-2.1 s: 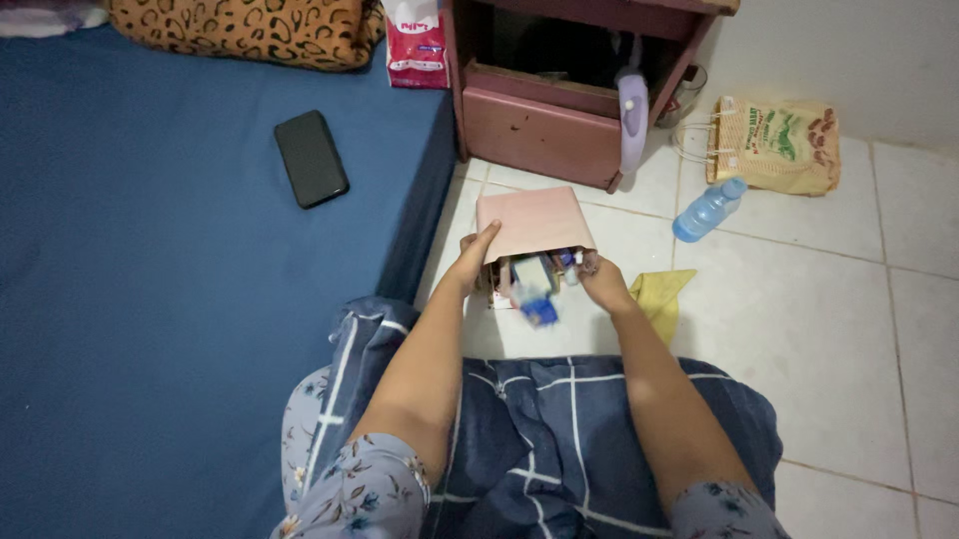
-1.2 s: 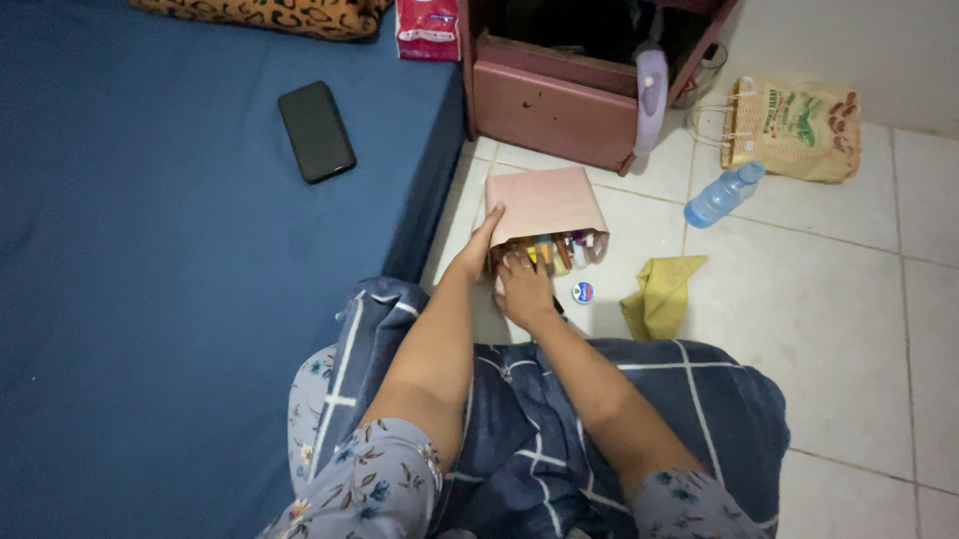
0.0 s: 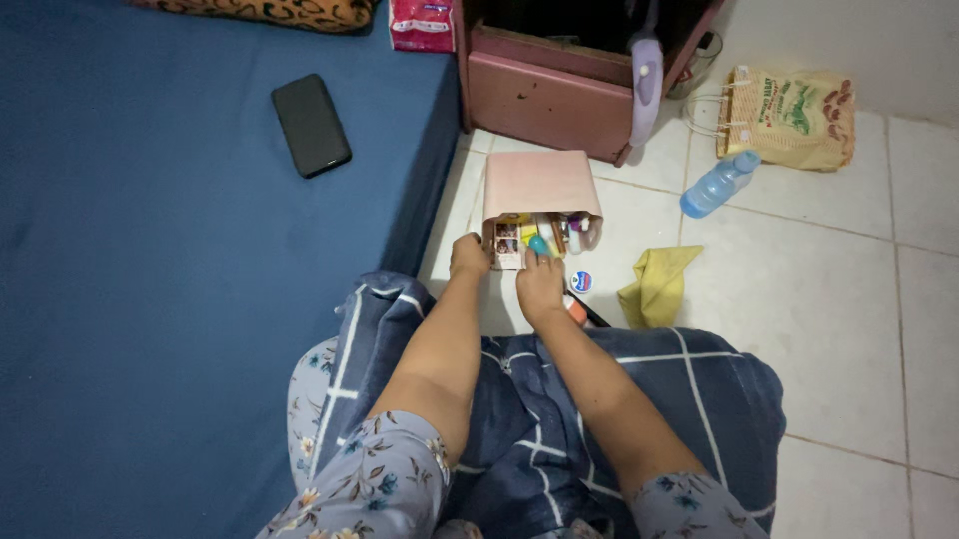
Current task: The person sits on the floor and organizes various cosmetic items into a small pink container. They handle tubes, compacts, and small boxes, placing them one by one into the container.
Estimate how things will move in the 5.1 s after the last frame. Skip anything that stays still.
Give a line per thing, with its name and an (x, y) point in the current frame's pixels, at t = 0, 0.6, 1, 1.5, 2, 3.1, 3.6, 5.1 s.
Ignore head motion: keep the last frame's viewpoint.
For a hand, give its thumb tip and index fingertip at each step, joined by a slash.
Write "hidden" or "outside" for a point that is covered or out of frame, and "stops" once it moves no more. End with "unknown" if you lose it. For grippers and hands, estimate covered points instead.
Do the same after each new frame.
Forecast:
stack of photo strips: (508, 244) (515, 247) (513, 245) (511, 249) (516, 246) (582, 183) (575, 180) (325, 160)
gold tube with teal cap: (541, 247) (557, 272) stops
left hand: (486, 251)/(480, 249) (505, 261)/(499, 266) (519, 257)/(509, 263) (510, 263)/(515, 261) (483, 238)/(486, 234) (544, 202)/(546, 193) (554, 202)/(539, 180) (331, 170)/(296, 147)
right hand: (526, 279)/(529, 279) (527, 281)/(531, 273) (523, 281)/(530, 269) (537, 255)/(540, 264) (547, 240)/(553, 218) (592, 210)/(583, 203) (595, 209)/(586, 202) (586, 223)/(575, 216)

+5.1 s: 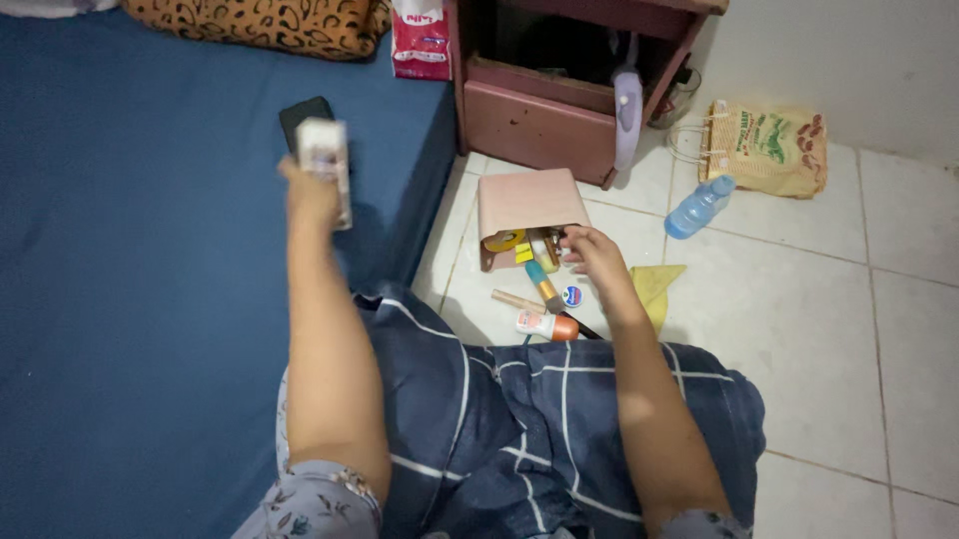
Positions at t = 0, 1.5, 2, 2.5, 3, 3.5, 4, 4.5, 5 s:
pink plastic container: (532, 217) (540, 204) (555, 221) (562, 226) (563, 226) (573, 211) (569, 184) (489, 179) (479, 158)
stack of photo strips: (325, 172) (281, 214) stops
left hand: (330, 182)/(298, 159) (513, 228)/(506, 224) (522, 249)/(511, 229) (531, 253)/(523, 234) (524, 262)/(510, 221) (524, 257)/(511, 211) (518, 247)/(505, 177) (423, 170)/(425, 151) (420, 161)/(410, 132)
right hand: (576, 239)/(566, 232) (587, 229)/(586, 221) (596, 255)/(607, 242) (602, 257)/(616, 243) (599, 263)/(618, 245) (598, 256)/(625, 235) (598, 237)/(626, 206) (548, 241)/(557, 198) (494, 286)/(496, 266)

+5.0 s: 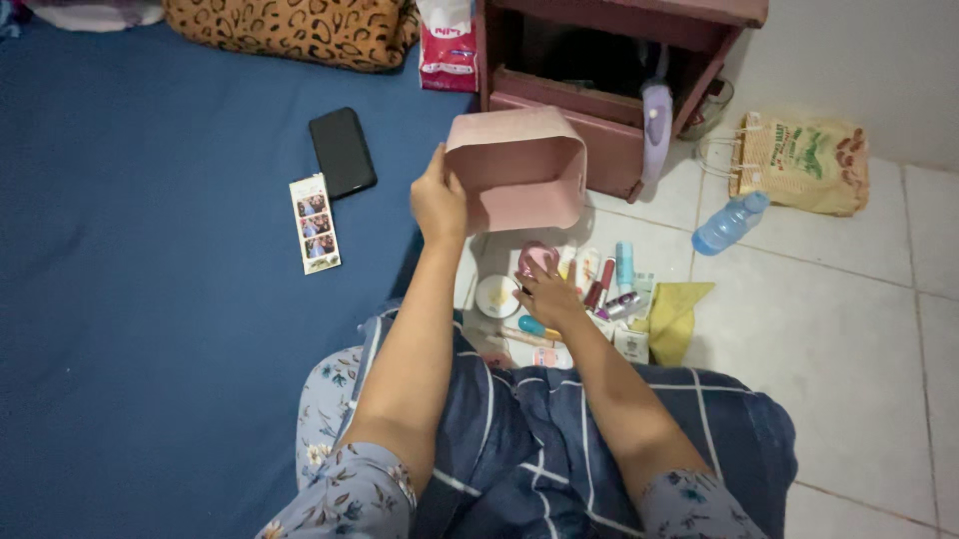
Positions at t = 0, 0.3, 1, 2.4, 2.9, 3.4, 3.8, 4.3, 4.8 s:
pink plastic container: (514, 169) (520, 201) (525, 221) (537, 218) (537, 218) (533, 239) stops
round pink compact: (536, 260) (549, 264) (573, 273) (594, 273) (560, 264) (532, 291) (554, 274) (516, 251) (509, 267)
round white jar with yellow label: (498, 296) (498, 296) (498, 296) (494, 322) (491, 333) (489, 290) (488, 240) (439, 146) (442, 141)
left hand: (450, 171)/(442, 143) (457, 182)/(457, 162) (468, 193)/(467, 197) (492, 336)/(488, 295) (489, 342)/(494, 309) (479, 339)/(487, 313) (482, 258)/(479, 224) (443, 155)/(417, 148) (448, 151)/(422, 143)
right hand: (516, 296)/(518, 276) (520, 286)/(531, 267) (547, 294)/(568, 289) (621, 254)/(590, 251) (545, 274)/(548, 249) (521, 307)/(525, 275) (544, 283)/(543, 261) (524, 251)/(529, 242) (520, 268)/(524, 259)

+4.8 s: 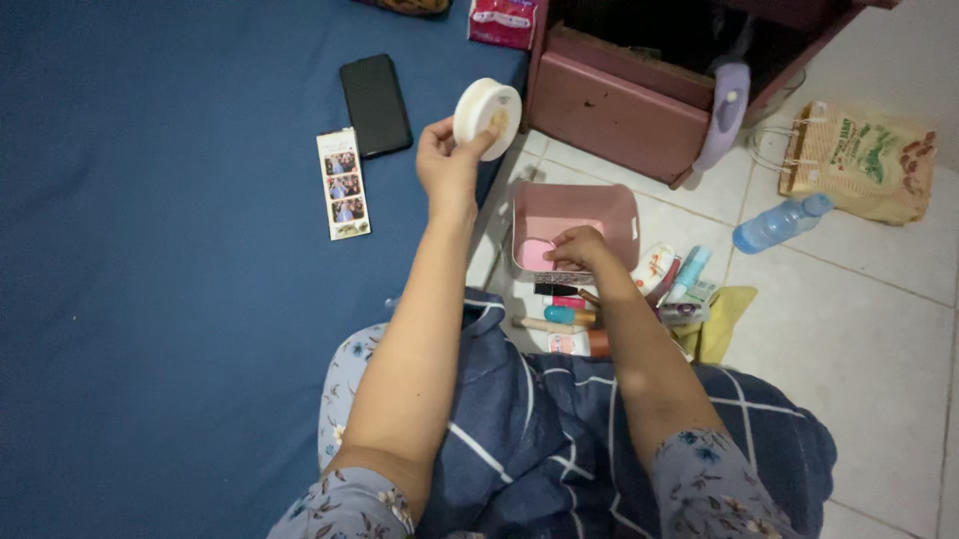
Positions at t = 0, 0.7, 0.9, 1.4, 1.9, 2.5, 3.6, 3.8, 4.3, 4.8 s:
round white jar with yellow label: (489, 120) (570, 192) (548, 231) (531, 250) (538, 244) stops
left hand: (491, 130)/(461, 118) (557, 217)/(562, 158) (530, 222)/(503, 187) (504, 251)/(500, 250) (503, 230)/(499, 238) (523, 200)/(482, 190) (520, 197)/(489, 192) (519, 198)/(489, 191) (521, 212)/(490, 191) (524, 208)/(495, 190)
right hand: (548, 257)/(553, 247) (584, 202)/(582, 191) (558, 242)/(571, 218) (549, 259)/(555, 256) (621, 228)/(612, 223) (497, 322)/(483, 307) (523, 322)/(530, 291) (524, 312)/(531, 283) (524, 296)/(533, 271) (526, 298)/(531, 281)

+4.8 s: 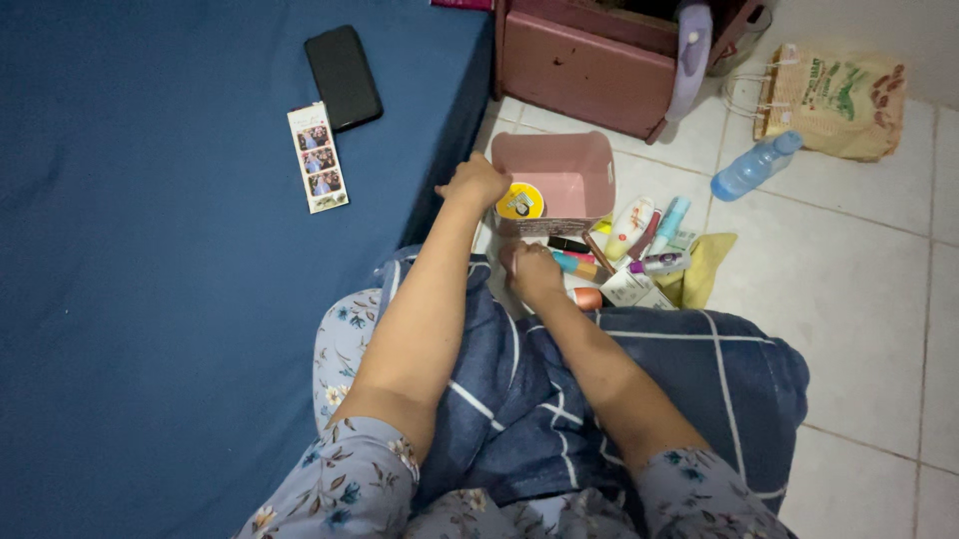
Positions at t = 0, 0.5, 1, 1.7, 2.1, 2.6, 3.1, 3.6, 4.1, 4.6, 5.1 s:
pink oval makeup palette with clear lid: (512, 258) (558, 205) (595, 187) (626, 188) (618, 185) (614, 186) (607, 186) (611, 186) (586, 196) (597, 179) (594, 171)
left hand: (508, 176)/(479, 160) (545, 162)/(544, 156) (595, 227)/(593, 160) (577, 175)/(576, 133) (611, 222)/(604, 155) (607, 225)/(603, 160) (592, 219)/(594, 163) (587, 186)/(586, 182) (571, 178)/(573, 185) (578, 179)/(594, 163) (567, 161)/(592, 151)
right hand: (517, 270)/(521, 252) (582, 207)/(556, 200) (615, 204)/(597, 176) (648, 199)/(625, 169) (637, 202)/(626, 169) (629, 200)/(619, 176) (628, 201)/(621, 174) (629, 193)/(623, 181) (578, 225)/(600, 182) (599, 207)/(625, 173) (667, 187)/(649, 163)

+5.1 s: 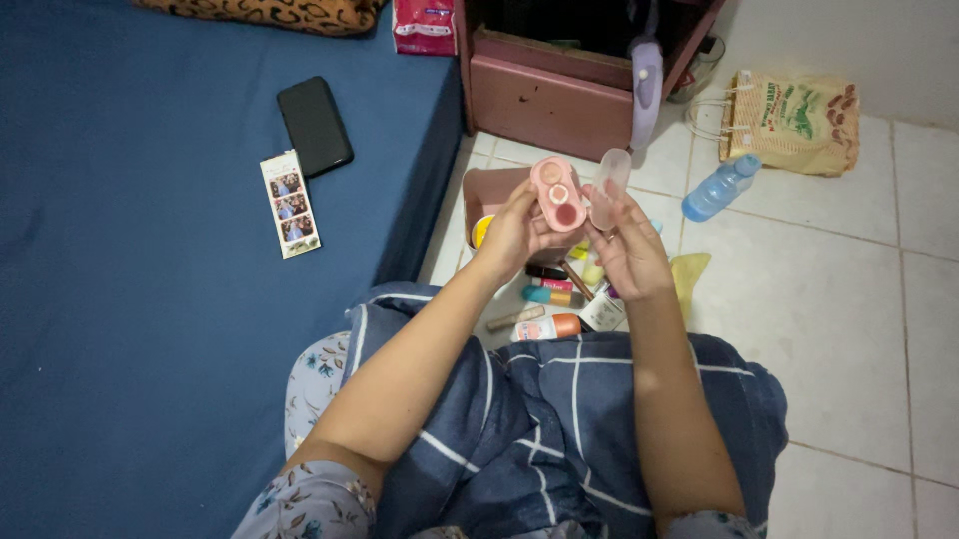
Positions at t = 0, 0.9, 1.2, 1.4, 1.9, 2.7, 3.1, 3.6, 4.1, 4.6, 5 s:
pink plastic container: (518, 211) (518, 211) (518, 211) (518, 211) (518, 211) (518, 211) (518, 211) (521, 209) (528, 197) (535, 191) (539, 191)
pink oval makeup palette with clear lid: (557, 193) (556, 205) (555, 206) (553, 207) (552, 205) (556, 205) (545, 201) (514, 269) (506, 270) (489, 258) (494, 260)
left hand: (531, 185)/(555, 174) (536, 198)/(554, 184) (536, 197)/(554, 185) (535, 197)/(552, 186) (532, 194)/(550, 185) (543, 199)/(555, 193) (534, 191)/(540, 182) (474, 221)/(466, 227) (472, 194)/(479, 206) (483, 202)/(468, 198) (509, 260)/(488, 262)
right hand: (625, 204)/(608, 183) (594, 220)/(585, 204) (593, 220)/(584, 206) (596, 217)/(586, 206) (590, 222)/(584, 211) (550, 237)/(567, 214) (559, 222)/(573, 204) (535, 273)/(541, 275) (513, 271)/(515, 271) (518, 269)/(521, 255) (549, 334)/(577, 302)

